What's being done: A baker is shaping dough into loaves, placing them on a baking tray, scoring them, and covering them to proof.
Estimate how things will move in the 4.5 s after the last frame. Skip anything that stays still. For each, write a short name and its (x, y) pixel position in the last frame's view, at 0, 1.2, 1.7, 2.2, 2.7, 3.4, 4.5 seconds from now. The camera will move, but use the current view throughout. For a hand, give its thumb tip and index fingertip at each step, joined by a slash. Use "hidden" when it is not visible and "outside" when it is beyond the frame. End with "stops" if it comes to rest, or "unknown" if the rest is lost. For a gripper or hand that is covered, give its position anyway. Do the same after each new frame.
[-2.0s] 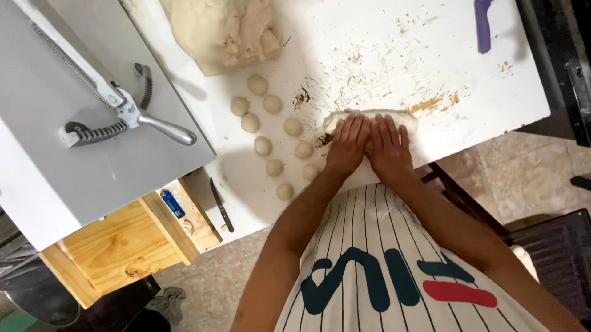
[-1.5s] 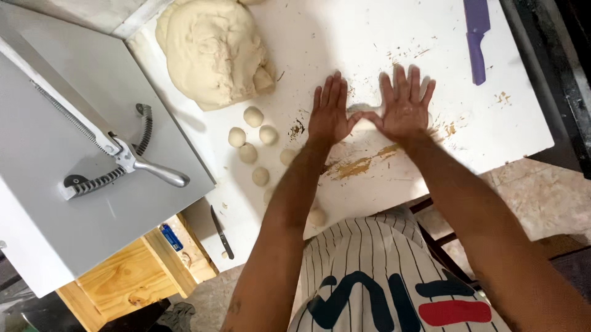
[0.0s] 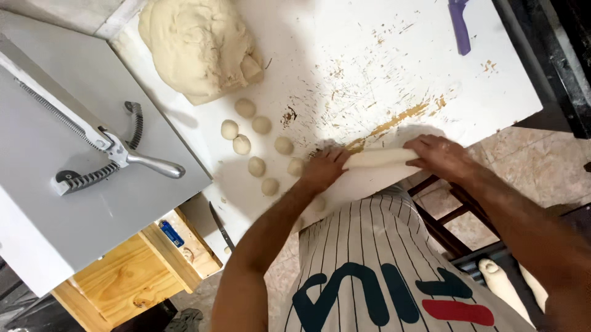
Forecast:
long dough loaf: (380, 158) (374, 116) (376, 135) (381, 151) (382, 160) (541, 317) (583, 285)
left hand: (350, 166)/(349, 147) (364, 125)/(340, 95) (352, 155)/(337, 129) (364, 164)/(354, 137) (354, 183)/(351, 161) (515, 307)/(511, 278) (574, 249)/(579, 232)
right hand: (407, 159)/(405, 145) (381, 115)/(396, 80) (404, 140)/(407, 109) (401, 152)/(401, 127) (402, 178)/(410, 157) outside outside

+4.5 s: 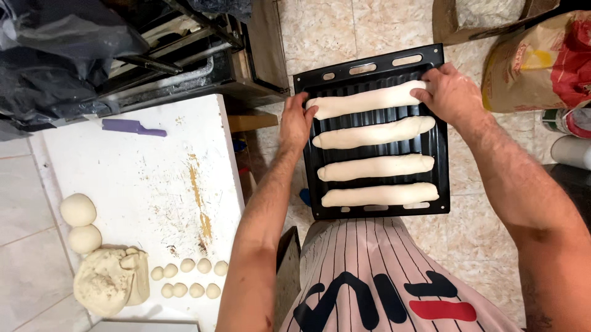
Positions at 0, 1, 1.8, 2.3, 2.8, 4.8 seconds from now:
long dough loaf: (367, 101) (367, 125) stops
left hand: (317, 107)/(308, 95) (259, 189)/(250, 179) unknown
right hand: (413, 93)/(424, 79) (480, 115)/(495, 99) (457, 224)/(460, 215) (470, 276)/(470, 274) (482, 257)/(484, 252) unknown

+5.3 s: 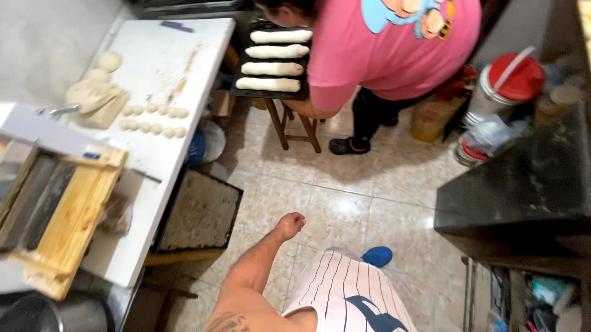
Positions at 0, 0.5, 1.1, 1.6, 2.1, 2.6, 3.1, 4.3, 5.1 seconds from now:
yellow utility knife: hidden (422, 233) (215, 158) (194, 91) (192, 86) (195, 84) (201, 92) (224, 86) (217, 74)
left hand: (306, 222)/(306, 219) (253, 194)/(256, 189) (209, 164)/(217, 168) (188, 93)/(193, 94) (189, 85)/(193, 87) (197, 93)/(193, 85) (199, 95)/(197, 89) (219, 95)/(218, 91) (205, 78)/(202, 73)

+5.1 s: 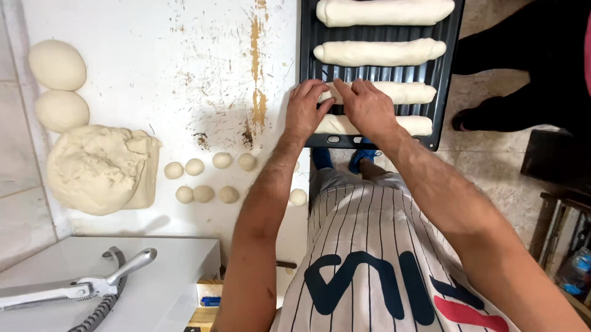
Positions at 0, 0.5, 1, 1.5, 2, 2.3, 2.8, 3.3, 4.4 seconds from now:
yellow utility knife: (380, 103) (369, 88) (408, 94) (449, 107) hidden hidden hidden (458, 69) hidden
left hand: (334, 100)/(327, 90) (341, 98)/(334, 85) (350, 94)/(344, 80) (327, 80)/(323, 70) (334, 63)/(328, 48) (329, 64)/(322, 48) (320, 63)/(314, 48) (314, 50)/(310, 33) (332, 30)/(325, 15)
right hand: (349, 96)/(336, 82) (377, 104)/(371, 87) (418, 115)/(411, 98) (458, 132)/(456, 111) (349, 63)/(340, 44) (407, 99)/(399, 84) (436, 100)/(431, 81) (465, 91)/(463, 69) (440, 65)/(436, 39)

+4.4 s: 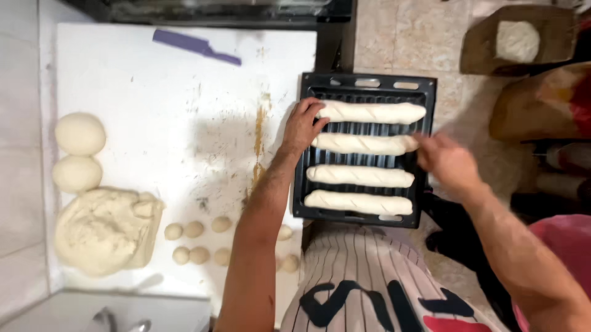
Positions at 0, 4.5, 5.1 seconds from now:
left hand: (329, 119)/(323, 107) outside outside

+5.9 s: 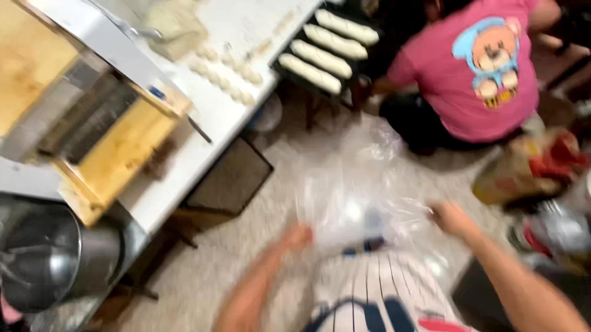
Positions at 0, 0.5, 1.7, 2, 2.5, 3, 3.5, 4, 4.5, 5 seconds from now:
clear plastic sheet: (360, 198) (394, 156) (330, 13) (342, 31) (336, 49) (334, 53) (331, 55) (333, 53) (334, 49) (333, 54)
left hand: (314, 228)/(317, 230) (319, 173)/(320, 174) outside (305, 0)/(306, 0) (301, 8)/(303, 5) (275, 54)/(278, 56) (271, 63)/(267, 59) (268, 61)/(271, 62) (285, 35)/(285, 38) (289, 29)/(291, 29)
right hand: (429, 214)/(434, 218) (461, 110)/(458, 102) (389, 24)/(389, 24) (396, 35)/(395, 35) (399, 52)/(398, 53) (354, 97)/(353, 99) (355, 108)/(355, 109) (353, 112)/(352, 113) (375, 81)/(374, 89) (376, 80)/(377, 80)

